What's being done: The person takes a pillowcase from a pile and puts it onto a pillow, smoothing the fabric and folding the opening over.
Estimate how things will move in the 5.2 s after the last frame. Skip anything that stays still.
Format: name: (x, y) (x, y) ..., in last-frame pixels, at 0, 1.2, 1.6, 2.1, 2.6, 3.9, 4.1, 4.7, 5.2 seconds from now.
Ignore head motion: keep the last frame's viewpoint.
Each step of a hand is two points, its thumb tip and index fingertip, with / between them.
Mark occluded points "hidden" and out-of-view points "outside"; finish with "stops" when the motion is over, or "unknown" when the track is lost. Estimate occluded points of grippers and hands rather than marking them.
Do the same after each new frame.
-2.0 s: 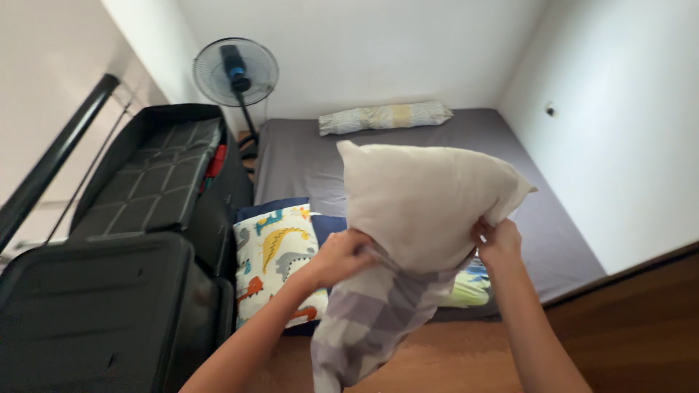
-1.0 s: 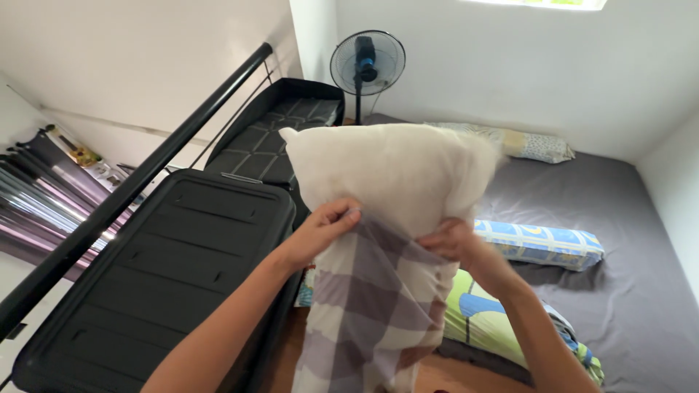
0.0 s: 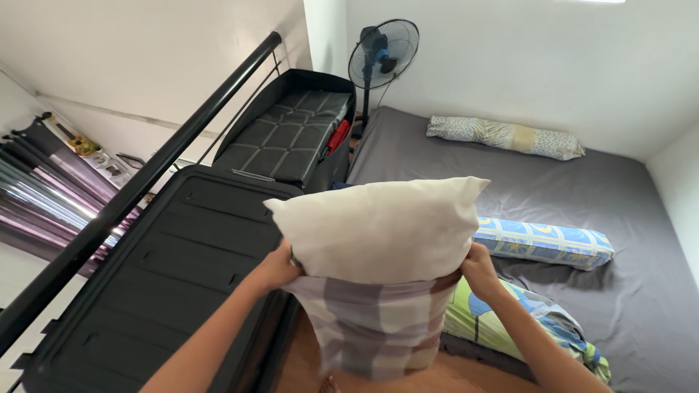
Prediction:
white pillow: (382, 231) (387, 235) (395, 166) (405, 156) (412, 150) (472, 230) (470, 277) (490, 265) (492, 278)
purple and brown checked pillowcase: (377, 322) (359, 282) (374, 266) (378, 241) (378, 236) (373, 240) (374, 249) (424, 208) (421, 232)
left hand: (304, 266)/(296, 249) (322, 232)/(326, 197) (312, 196)/(324, 179) (311, 175)/(319, 164) (314, 161)/(320, 151) (380, 140)/(399, 130) (419, 163)/(435, 161) (447, 251)/(423, 239) (491, 241)/(482, 236)
right hand: (454, 257)/(447, 241) (441, 242)/(438, 232) (466, 200)/(454, 187) (473, 172)/(462, 162) (482, 176)/(477, 160) (429, 204)/(446, 145) (414, 232)/(407, 186) (501, 187)/(514, 176) (543, 212)/(561, 213)

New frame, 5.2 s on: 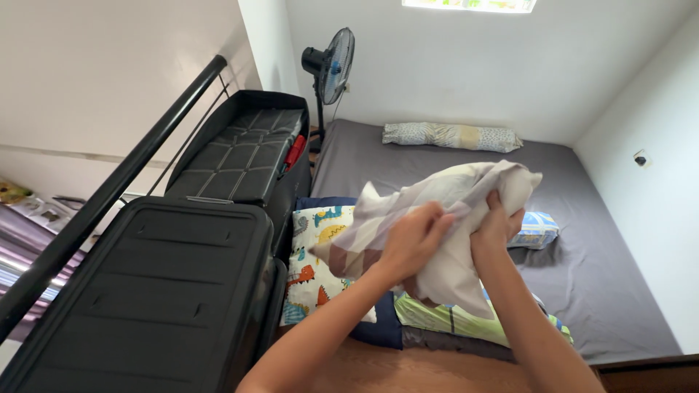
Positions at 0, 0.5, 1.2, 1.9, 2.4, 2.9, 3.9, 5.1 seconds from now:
white pillow: (457, 257) (455, 186) hidden hidden hidden hidden hidden hidden
purple and brown checked pillowcase: (388, 224) (438, 233) (319, 174) (211, 227) (246, 250) (241, 250) (243, 263) (219, 275)
left hand: (448, 221)/(441, 218) (376, 202)/(375, 217) outside/(267, 25) (87, 297)/(104, 291) outside (180, 346)/(178, 341) outside/(216, 391) outside/(102, 392)
right hand: (494, 190)/(509, 189) (522, 176)/(542, 181) (441, 102)/(444, 109) (124, 109)/(133, 108) (171, 291)/(148, 273) (147, 313)/(155, 309) (184, 341)/(172, 345) (122, 271)/(126, 261)

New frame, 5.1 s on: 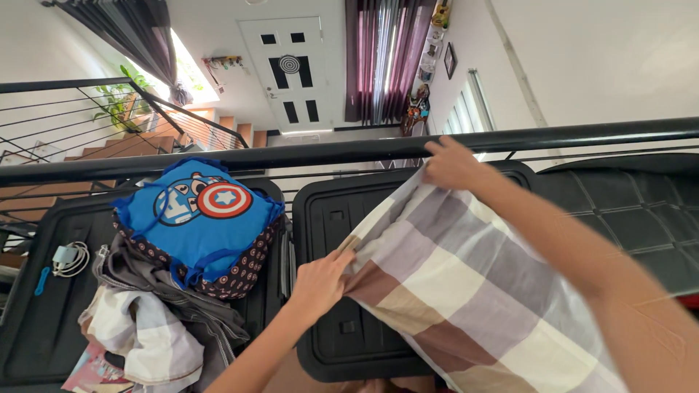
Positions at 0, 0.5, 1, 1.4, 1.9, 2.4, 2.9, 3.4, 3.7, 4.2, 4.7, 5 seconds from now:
purple and brown checked pillowcase: (475, 289) (491, 287) (488, 292) (480, 287) (513, 298) (498, 290) (585, 243) (502, 291) (499, 289) (473, 284) (481, 307) outside
left hand: (342, 274)/(346, 252) (358, 291)/(349, 279) (341, 270)/(335, 276) (335, 261)/(331, 255) (483, 281)/(491, 248) (449, 234)/(447, 202) (403, 186)/(398, 157) (386, 223)/(399, 208) (504, 273)/(507, 234) (391, 211)/(366, 199) (410, 209)/(395, 198) (511, 284)/(493, 271)
right hand: (431, 179)/(439, 174) (468, 182)/(450, 168) (463, 185)/(450, 171) (441, 151)/(440, 143) (531, 309)/(570, 283) (569, 289)/(621, 282) outside (671, 368)/(678, 349) (524, 265)/(552, 242) (635, 314)/(632, 330) outside outside

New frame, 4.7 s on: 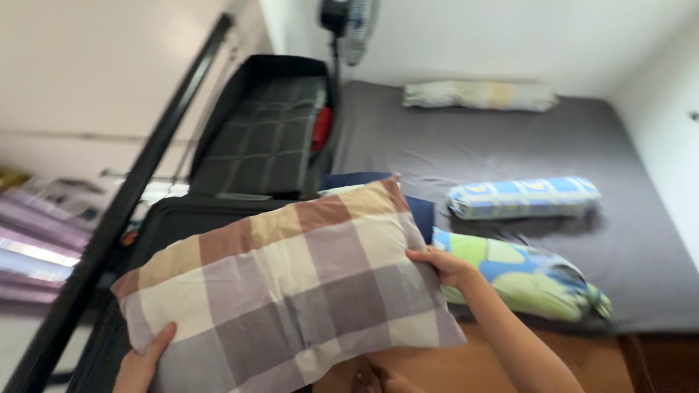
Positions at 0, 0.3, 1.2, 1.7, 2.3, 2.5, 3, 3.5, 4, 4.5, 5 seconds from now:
purple and brown checked pillowcase: (289, 293) (364, 301) (597, 258) (611, 243) (634, 236) (654, 243) outside outside outside outside (676, 147)
left hand: (171, 328)/(161, 335) (269, 266)/(266, 269) (551, 186)/(520, 191) (564, 166)/(548, 149) (604, 149)/(598, 134) (612, 153)/(599, 139) (684, 246)/(657, 259) outside/(691, 213) (680, 227)/(661, 214) (677, 139)/(636, 119) (641, 228)/(609, 214)
right hand: (410, 253)/(406, 254) (499, 313)/(481, 313) outside/(692, 335) outside/(693, 349) (694, 332)/(673, 332) outside outside outside outside outside outside/(698, 235)

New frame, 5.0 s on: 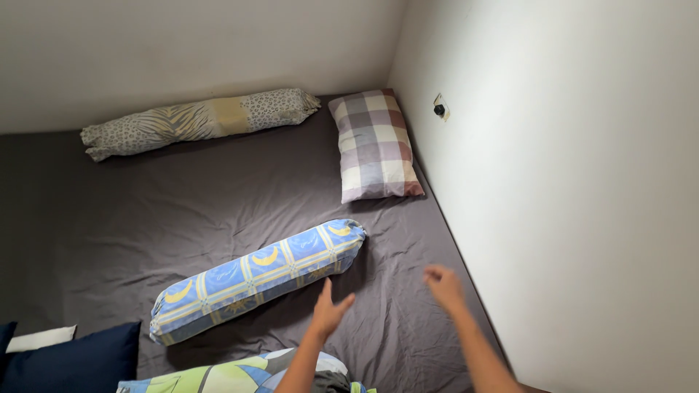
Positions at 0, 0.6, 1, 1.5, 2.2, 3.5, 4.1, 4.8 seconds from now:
left hand: (354, 296)/(327, 276) outside outside outside outside outside unknown
right hand: (426, 275)/(427, 269) outside outside outside outside outside unknown

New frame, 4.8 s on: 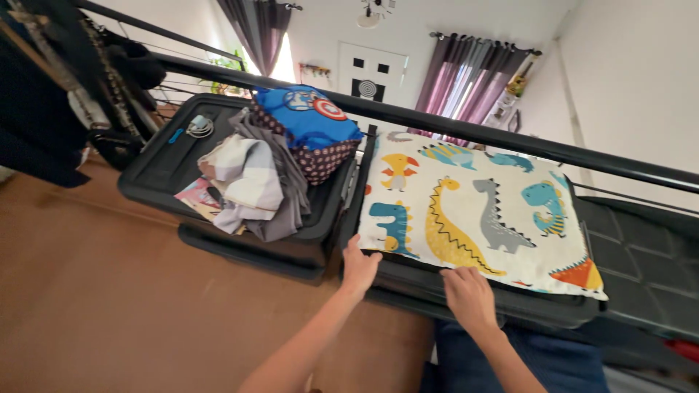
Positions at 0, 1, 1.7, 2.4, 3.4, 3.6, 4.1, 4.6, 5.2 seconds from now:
dinosaur print pillow: (475, 213) (547, 185) stops
purple and brown checked pillowcase: (242, 180) (193, 139) (494, 223) (493, 217) (540, 358) outside outside outside outside
left hand: (378, 254)/(356, 234) (246, 92)/(242, 87) (499, 78)/(490, 71) (505, 186)/(506, 182) outside outside outside outside outside
right hand: (447, 279)/(444, 271) (243, 190)/(272, 156) (582, 227)/(578, 213) (531, 279)/(528, 282) outside outside outside outside outside

